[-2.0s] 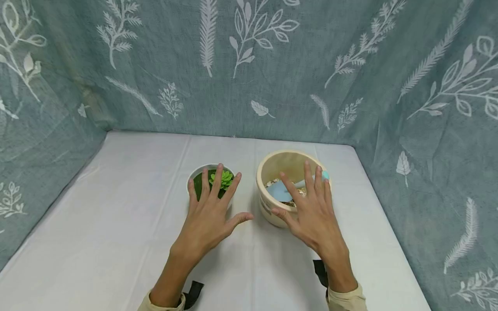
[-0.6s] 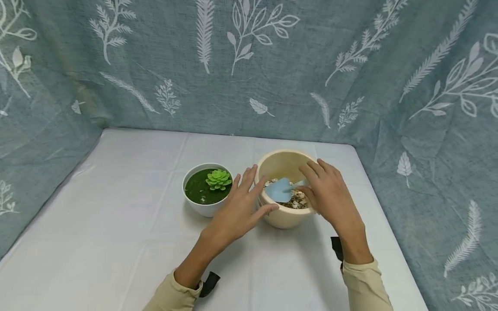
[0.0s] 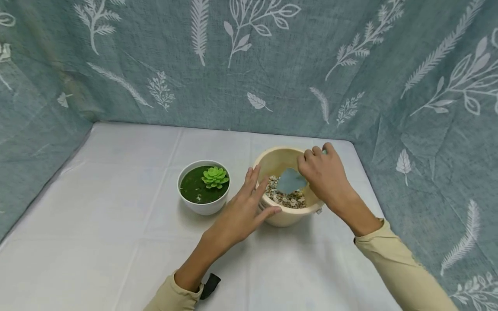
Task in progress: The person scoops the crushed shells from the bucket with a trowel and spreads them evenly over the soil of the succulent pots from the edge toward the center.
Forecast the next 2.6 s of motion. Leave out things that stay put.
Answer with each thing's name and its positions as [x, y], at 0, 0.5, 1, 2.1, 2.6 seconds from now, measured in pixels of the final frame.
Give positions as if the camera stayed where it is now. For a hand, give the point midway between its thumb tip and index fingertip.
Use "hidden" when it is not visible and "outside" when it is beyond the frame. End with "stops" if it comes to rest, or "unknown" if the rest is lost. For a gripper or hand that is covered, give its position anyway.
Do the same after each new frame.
light blue trowel: [296, 178] [296, 176] [291, 189] [290, 180] [305, 174]
right hand: [298, 166] [296, 167] [293, 182] [297, 175] [313, 171]

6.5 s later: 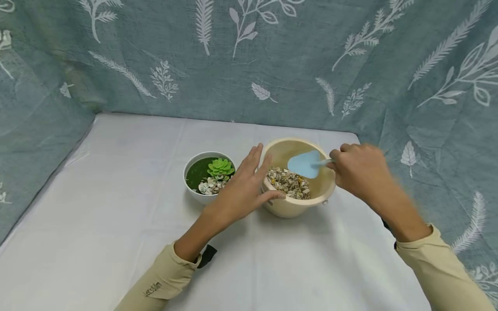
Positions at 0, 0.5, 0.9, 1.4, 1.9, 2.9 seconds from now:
light blue trowel: [313, 164] [302, 165] [305, 174] [295, 180] [291, 177] [304, 166]
left hand: [263, 173] [270, 180] stops
right hand: [318, 162] [306, 164] [305, 167] [295, 177] [294, 173] [314, 165]

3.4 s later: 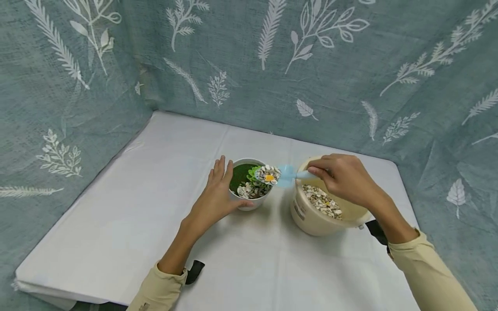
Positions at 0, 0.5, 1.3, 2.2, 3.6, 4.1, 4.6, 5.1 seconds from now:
light blue trowel: [290, 175] [261, 180] [257, 158] [355, 174] [327, 193] [340, 189] [356, 188] [314, 176]
left hand: [234, 181] [230, 179] [229, 176] [272, 171] [302, 188] [304, 188] [301, 188] [248, 175]
right hand: [297, 172] [266, 174] [269, 160] [359, 176] [326, 189] [345, 185] [364, 186] [323, 175]

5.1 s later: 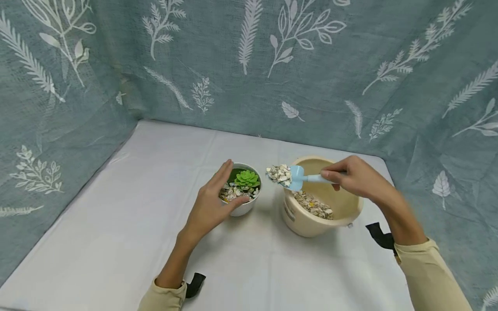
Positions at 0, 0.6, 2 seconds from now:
light blue trowel: [300, 178] [251, 170] [291, 157]
left hand: [233, 181] [218, 183] [220, 183]
right hand: [309, 177] [255, 164] [293, 154]

